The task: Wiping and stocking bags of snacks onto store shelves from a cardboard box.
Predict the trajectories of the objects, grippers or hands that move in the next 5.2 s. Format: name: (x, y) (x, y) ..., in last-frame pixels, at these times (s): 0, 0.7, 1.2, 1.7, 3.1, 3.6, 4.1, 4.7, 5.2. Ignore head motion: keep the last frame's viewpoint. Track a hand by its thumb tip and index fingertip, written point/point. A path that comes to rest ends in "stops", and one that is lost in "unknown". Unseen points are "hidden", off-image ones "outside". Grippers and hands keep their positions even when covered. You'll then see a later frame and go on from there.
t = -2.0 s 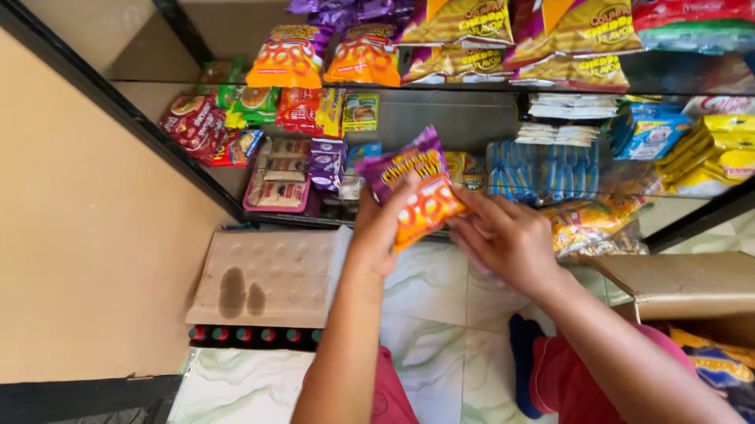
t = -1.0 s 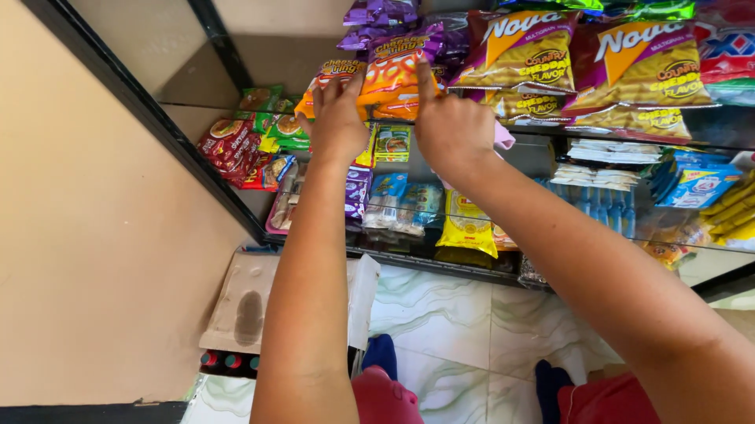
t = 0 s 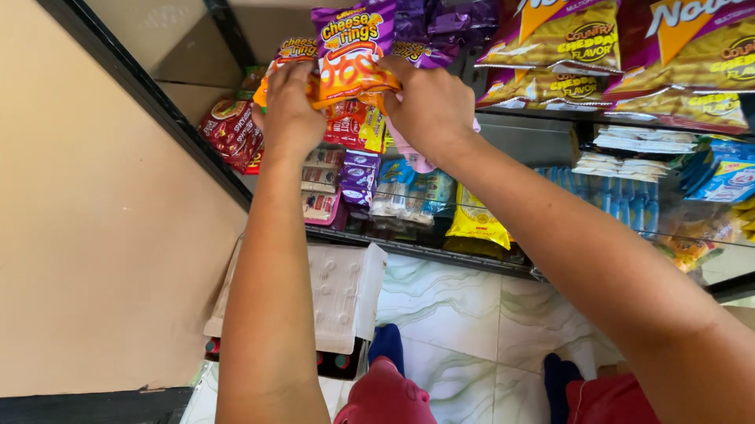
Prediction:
pink cloth: (410, 148) (440, 144) (455, 149) (436, 146) (537, 135) (542, 127) (529, 220) outside outside
purple and orange Cheese Rings bag: (354, 51) (416, 39) (436, 39) (405, 39) (452, 72) (445, 74) (481, 130) stops
purple and orange Cheese Rings bag: (415, 57) (415, 57) (415, 57) (415, 57) (381, 78) (378, 80) (413, 128) stops
purple and orange Cheese Rings bag: (289, 66) (302, 69) (311, 53) (311, 59) (304, 64) (315, 66) (338, 113) stops
left hand: (319, 114)/(309, 65) (309, 105)/(317, 63) (349, 65)/(339, 72) (361, 77)/(339, 68) (371, 95)/(327, 48) (376, 102)/(345, 61) (431, 154)/(394, 87) outside outside
right hand: (384, 94)/(381, 61) (435, 75)/(442, 53) (433, 87)/(458, 58) (401, 90)/(434, 63) (461, 115)/(447, 63) (458, 114)/(438, 65) (488, 162)/(495, 114) outside outside

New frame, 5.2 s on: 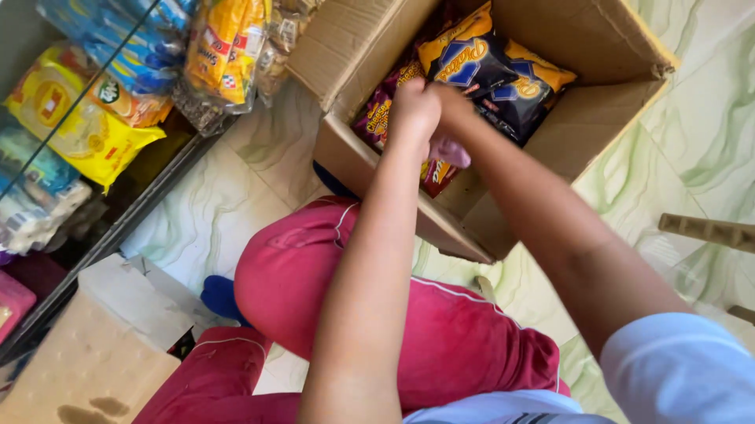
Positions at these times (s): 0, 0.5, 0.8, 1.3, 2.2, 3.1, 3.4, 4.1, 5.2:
pink cloth: (449, 150) (447, 176) (502, 153) (444, 26) (145, 224) (104, 240) (109, 175) outside outside
maroon and gold Nova chips bag: (435, 174) (435, 174) (445, 132) (314, 96) (69, 328) (77, 330) (52, 328) hidden hidden
navy and yellow Piattos chips bag: (462, 59) (434, 88) (452, 68) hidden hidden hidden hidden hidden hidden
left hand: (433, 93)/(434, 82) (423, 131)/(415, 117) (458, 158)/(428, 96) (349, 120)/(335, 83) (29, 351)/(58, 270) (127, 304)/(108, 268) (104, 311)/(92, 273) unknown
right hand: (422, 122)/(429, 105) (428, 150)/(437, 137) (461, 135)/(447, 95) outside (119, 243)/(114, 181) (98, 247)/(53, 204) (79, 168)/(77, 144) unknown

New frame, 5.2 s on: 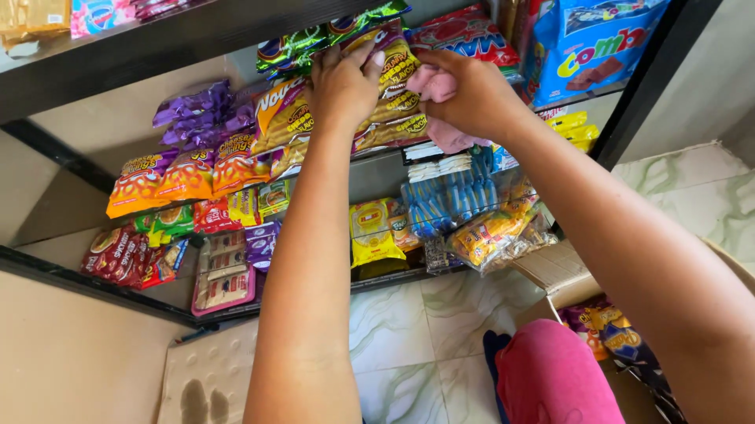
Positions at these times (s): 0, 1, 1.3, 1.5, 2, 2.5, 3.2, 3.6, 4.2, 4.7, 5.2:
pink cloth: (441, 104) (631, 234) (702, 303) (643, 310) (676, 317) (726, 306) (457, 259) (380, 274) (379, 237) (378, 234) (378, 246)
navy and yellow Piattos chips bag: hidden (718, 310) (718, 310) (718, 310) (716, 274) (667, 274) (394, 298) (332, 314) (316, 296) (327, 299) (318, 304)
left hand: (380, 56)/(367, 39) (588, 217)/(592, 206) (655, 305)/(651, 293) (641, 324)/(631, 310) (622, 302)/(562, 282) (603, 278)/(579, 246) (424, 283)/(406, 243) (341, 300)/(341, 277) (361, 296)/(335, 272) (368, 310)/(345, 271) (355, 313)/(335, 279)
right hand: (423, 110)/(419, 53) (609, 233)/(604, 213) (682, 308)/(706, 271) (626, 319)/(674, 284) (684, 304)/(698, 293) (722, 295)/outside (405, 263)/(406, 237) (367, 295)/(369, 268) (368, 231)/(381, 206) (366, 235)/(380, 230) (370, 248)/(383, 238)

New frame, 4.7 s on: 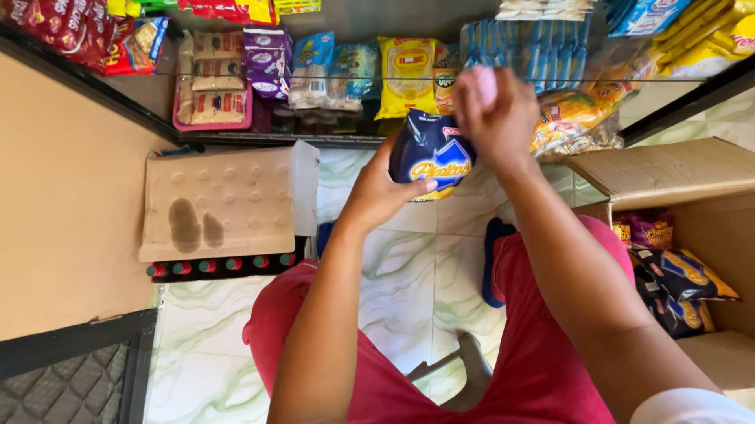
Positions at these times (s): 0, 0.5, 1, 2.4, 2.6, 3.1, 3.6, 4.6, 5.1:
pink cloth: (478, 90) (465, 107) (341, 108) outside outside outside (408, 89) (686, 298) (740, 320)
navy and yellow Piattos chips bag: (433, 155) (408, 160) (117, 56) outside outside outside stops
navy and yellow Piattos chips bag: (690, 274) (690, 274) hidden hidden hidden hidden hidden (706, 270) (714, 230)
left hand: (433, 184)/(411, 129) (418, 184)/(395, 136) (236, 91)/(209, 63) outside outside (16, 7)/outside (369, 91)/(382, 79) (694, 279)/(677, 268) (750, 221)/(724, 207)
right hand: (462, 85)/(481, 85) (455, 107)/(473, 99) (322, 124)/(306, 73) outside outside outside (401, 90)/(394, 51) (704, 282)/(702, 290) outside

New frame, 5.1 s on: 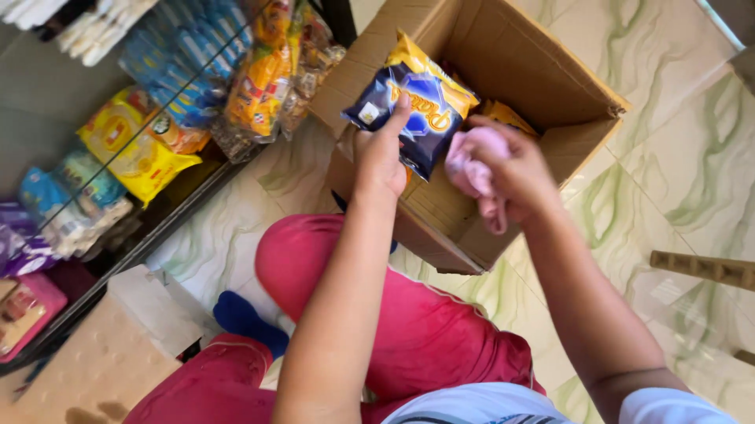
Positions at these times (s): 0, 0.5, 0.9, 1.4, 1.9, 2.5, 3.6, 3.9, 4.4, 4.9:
pink cloth: (477, 167) (267, 99) (127, 166) outside (7, 259) (38, 298) outside outside outside outside
navy and yellow Piattos chips bag: (413, 106) (208, 210) (51, 286) outside outside outside outside outside outside outside
left hand: (406, 95)/(399, 85) (241, 167)/(254, 142) (30, 370)/(19, 290) (76, 339)/(42, 315) (70, 384)/(32, 350) outside outside outside outside outside
right hand: (477, 138)/(477, 118) (262, 128)/(254, 72) (69, 183)/(91, 141) outside outside (11, 310)/(6, 282) outside outside outside outside

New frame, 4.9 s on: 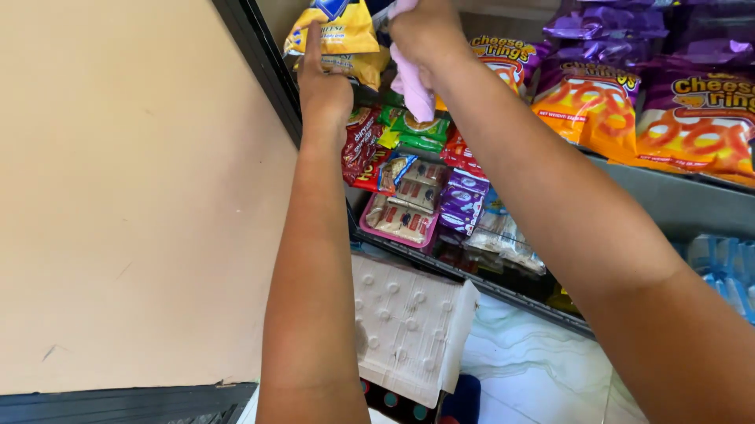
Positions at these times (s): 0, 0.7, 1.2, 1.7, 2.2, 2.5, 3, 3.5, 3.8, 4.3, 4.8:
pink cloth: (410, 77) (387, 85) (416, 104) (701, 325) outside outside outside outside outside outside (714, 410)
navy and yellow Piattos chips bag: (336, 26) (314, 10) (337, 17) (457, 55) hidden hidden hidden hidden hidden hidden hidden
left hand: (334, 71)/(311, 15) (346, 18)/outside (359, 46)/outside (614, 256)/(630, 223) outside outside outside outside outside outside (602, 366)/(635, 353)
right hand: (389, 22)/(393, 15) (360, 50)/(350, 14) (393, 87)/(407, 14) (697, 325)/(703, 245) outside outside outside outside outside outside (713, 417)/(712, 364)

